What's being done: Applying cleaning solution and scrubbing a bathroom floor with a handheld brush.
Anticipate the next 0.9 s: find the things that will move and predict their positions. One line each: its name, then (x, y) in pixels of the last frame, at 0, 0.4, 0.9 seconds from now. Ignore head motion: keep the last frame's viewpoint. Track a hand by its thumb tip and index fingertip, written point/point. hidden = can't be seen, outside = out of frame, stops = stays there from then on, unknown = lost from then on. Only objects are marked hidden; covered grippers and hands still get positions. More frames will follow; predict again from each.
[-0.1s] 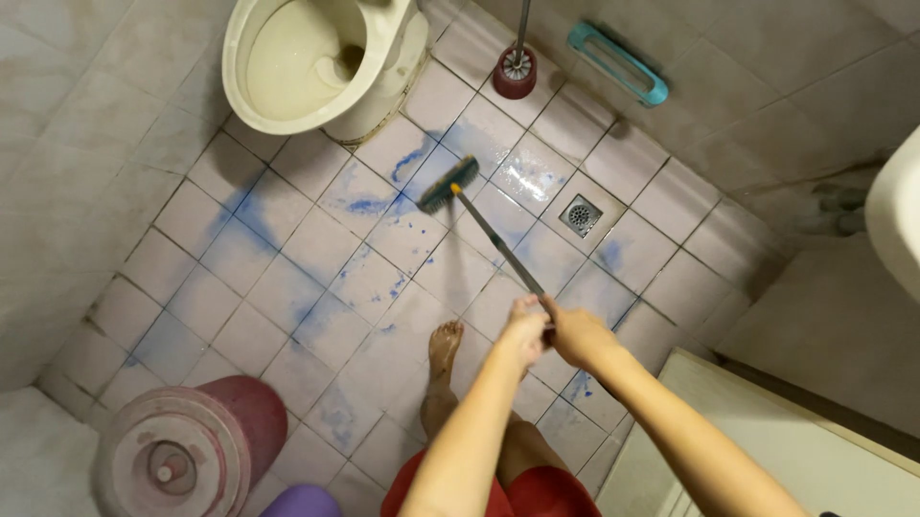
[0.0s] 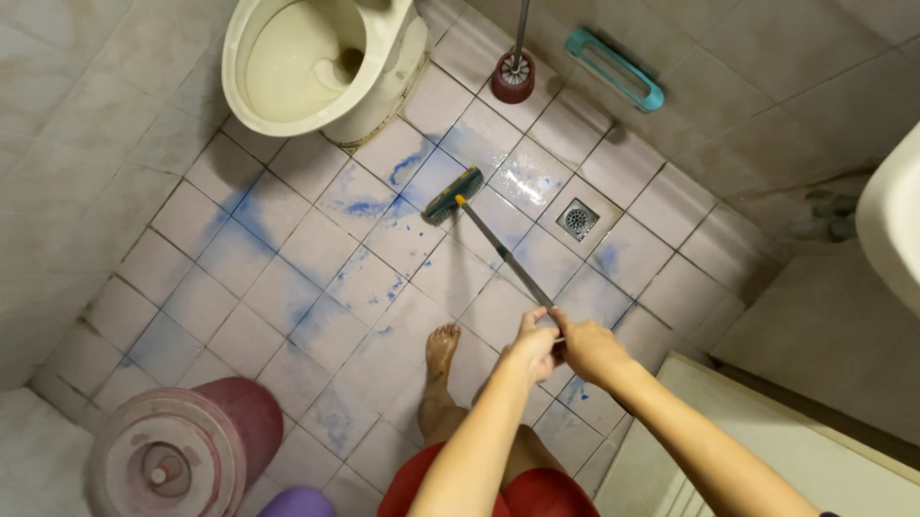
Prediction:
long-handled green scrub brush: (496, 243) (463, 210) (491, 241)
left hand: (558, 331)/(542, 308) (511, 277)/(494, 253) (563, 322)/(562, 285)
right hand: (564, 344)/(551, 305) (520, 290)/(504, 258) (592, 320)/(557, 288)

